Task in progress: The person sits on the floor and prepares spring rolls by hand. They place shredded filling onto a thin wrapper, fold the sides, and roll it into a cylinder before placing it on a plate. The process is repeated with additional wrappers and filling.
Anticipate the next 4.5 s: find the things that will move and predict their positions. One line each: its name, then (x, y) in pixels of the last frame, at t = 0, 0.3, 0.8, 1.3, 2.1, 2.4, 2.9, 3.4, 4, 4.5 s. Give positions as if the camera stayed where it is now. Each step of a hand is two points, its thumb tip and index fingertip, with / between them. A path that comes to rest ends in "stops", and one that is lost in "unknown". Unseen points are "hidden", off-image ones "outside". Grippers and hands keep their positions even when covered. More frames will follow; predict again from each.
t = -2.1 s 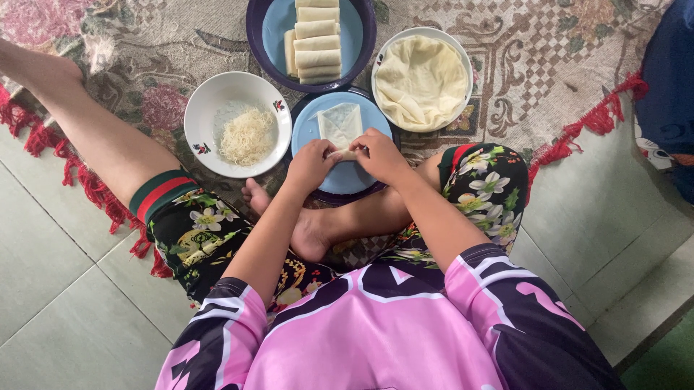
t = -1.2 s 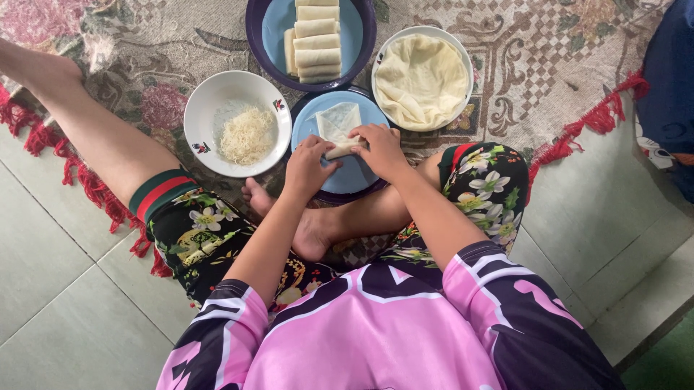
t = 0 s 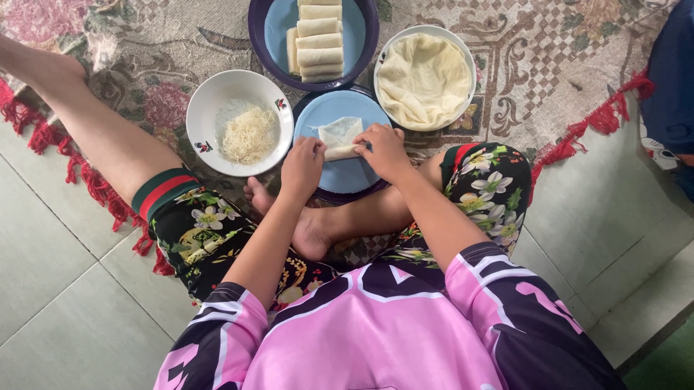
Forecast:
spring roll: (342, 145) (343, 144) (344, 150) (344, 148) (341, 144) (342, 139) (328, 141) (342, 147) (343, 151) (334, 137)
left hand: (324, 148)/(320, 149) (344, 166)/(337, 151) (340, 161)/(335, 155) (336, 149)/(329, 146) (338, 153)/(330, 144) (333, 151)/(328, 154) (329, 140)/(330, 136) (350, 154)/(346, 148) (345, 159)/(344, 155) (326, 140)/(323, 133)
right hand: (356, 151)/(356, 144) (355, 151)/(354, 144) (356, 160)/(355, 153) (353, 152)/(353, 142) (350, 150)/(352, 142) (347, 147)/(352, 140) (330, 152)/(331, 147) (337, 138)/(328, 116) (341, 151)/(333, 140) (347, 133)/(347, 123)

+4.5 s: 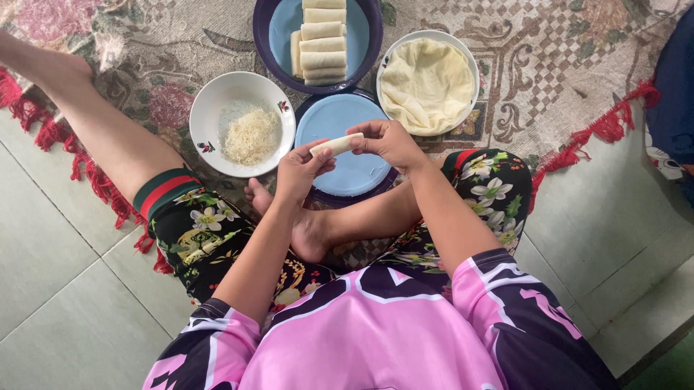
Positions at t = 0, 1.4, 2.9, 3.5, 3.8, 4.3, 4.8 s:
spring roll: (337, 145) (321, 20) stops
thin translucent wrapper: hidden hidden hidden hidden (383, 110) (358, 143) (347, 156)
pale yellow wrapper: (427, 85) (427, 85) (424, 84) (426, 80) (390, 104) (367, 127) (364, 123)
left hand: (329, 148)/(326, 141) (310, 19)/(304, 19) (388, 108)/(390, 99) (404, 103)/(399, 98) (345, 128)/(343, 120) (335, 161)/(321, 146) (324, 163)/(320, 148)
right hand: (350, 142)/(350, 132) (331, 18)/(337, 18) (435, 110)/(433, 104) (426, 108)/(426, 107) (371, 144)/(373, 146) (346, 162)/(353, 142) (355, 139)/(361, 135)

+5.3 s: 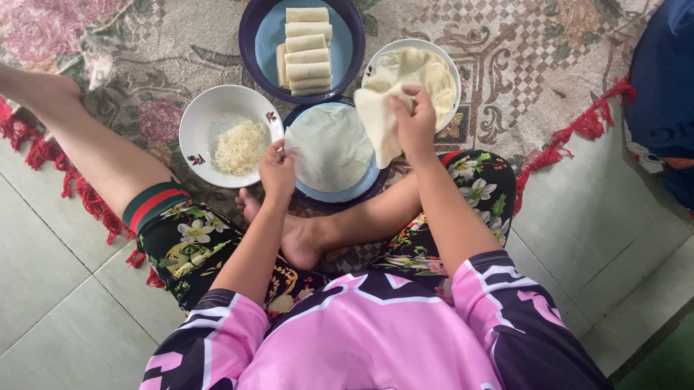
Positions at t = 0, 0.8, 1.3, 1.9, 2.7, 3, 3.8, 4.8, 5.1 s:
thin translucent wrapper: (329, 146) (345, 152) (345, 152) (323, 147) (328, 162) (326, 149) (329, 146) stops
pale yellow wrapper: (382, 117) (407, 106) (409, 91) stops
left hand: (289, 155)/(282, 143) (388, 90)/(375, 92) (373, 119)/(375, 103) (287, 135)/(281, 133) (341, 198)/(338, 197) (312, 180)/(307, 177) (323, 191)/(322, 183) (321, 181)/(320, 176) (327, 186)/(321, 187)
right hand: (393, 95)/(401, 90) (418, 84)/(417, 67) (413, 138)/(404, 123) (355, 169)/(351, 154) (364, 163)/(362, 151) (362, 148)/(356, 133) (342, 191)/(341, 183) (344, 184)/(344, 181) (343, 190)/(344, 188)

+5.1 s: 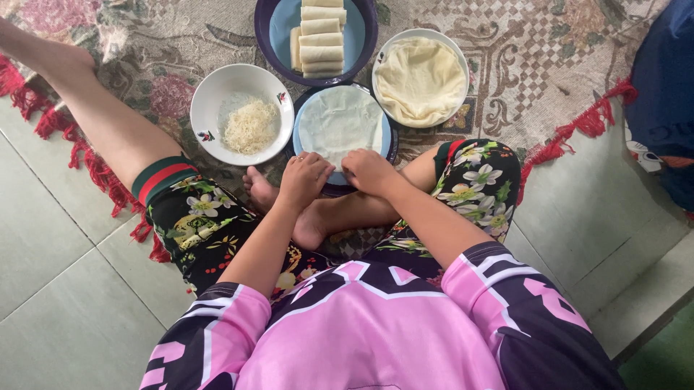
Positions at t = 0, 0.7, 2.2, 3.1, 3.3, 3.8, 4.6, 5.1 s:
thin translucent wrapper: (340, 125) (339, 125) (331, 108) stops
pinch of shredded filling: hidden hidden (254, 124) (255, 121) (267, 133) (264, 123) stops
left hand: (332, 169)/(326, 170) (335, 175)/(324, 172) (260, 137)/(245, 126) (259, 131)/(250, 123) (272, 140)/(269, 139) (266, 144)/(259, 130) (265, 141)/(259, 137) (268, 126)/(264, 125)
right hand: (348, 174)/(349, 172) (346, 172)/(349, 162) (271, 128)/(261, 114) (272, 120)/(271, 113) (274, 134)/(275, 133) (271, 128)/(268, 112) (271, 128)/(273, 132) (267, 126)/(270, 126)

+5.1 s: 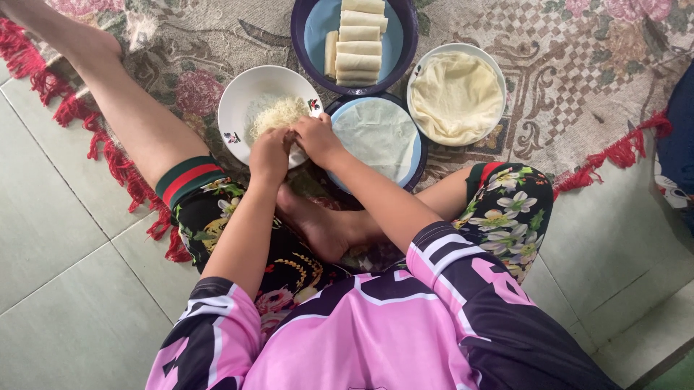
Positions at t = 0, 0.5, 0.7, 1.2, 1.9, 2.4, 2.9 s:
pinch of shredded filling: (291, 133) (273, 116) (262, 109) (265, 108) (288, 88) (378, 134) (369, 165)
left hand: (293, 136)/(289, 133) (272, 122)/(269, 115) (260, 115)/(257, 106) (262, 118)/(260, 105) (283, 97)/(283, 81) (375, 139)/(378, 129) (360, 170)/(366, 159)
right hand: (293, 135)/(295, 136) (273, 122)/(277, 120) (262, 112)/(263, 109) (263, 113)/(264, 108) (289, 98)/(283, 88) (377, 136)/(378, 129) (367, 166)/(372, 163)

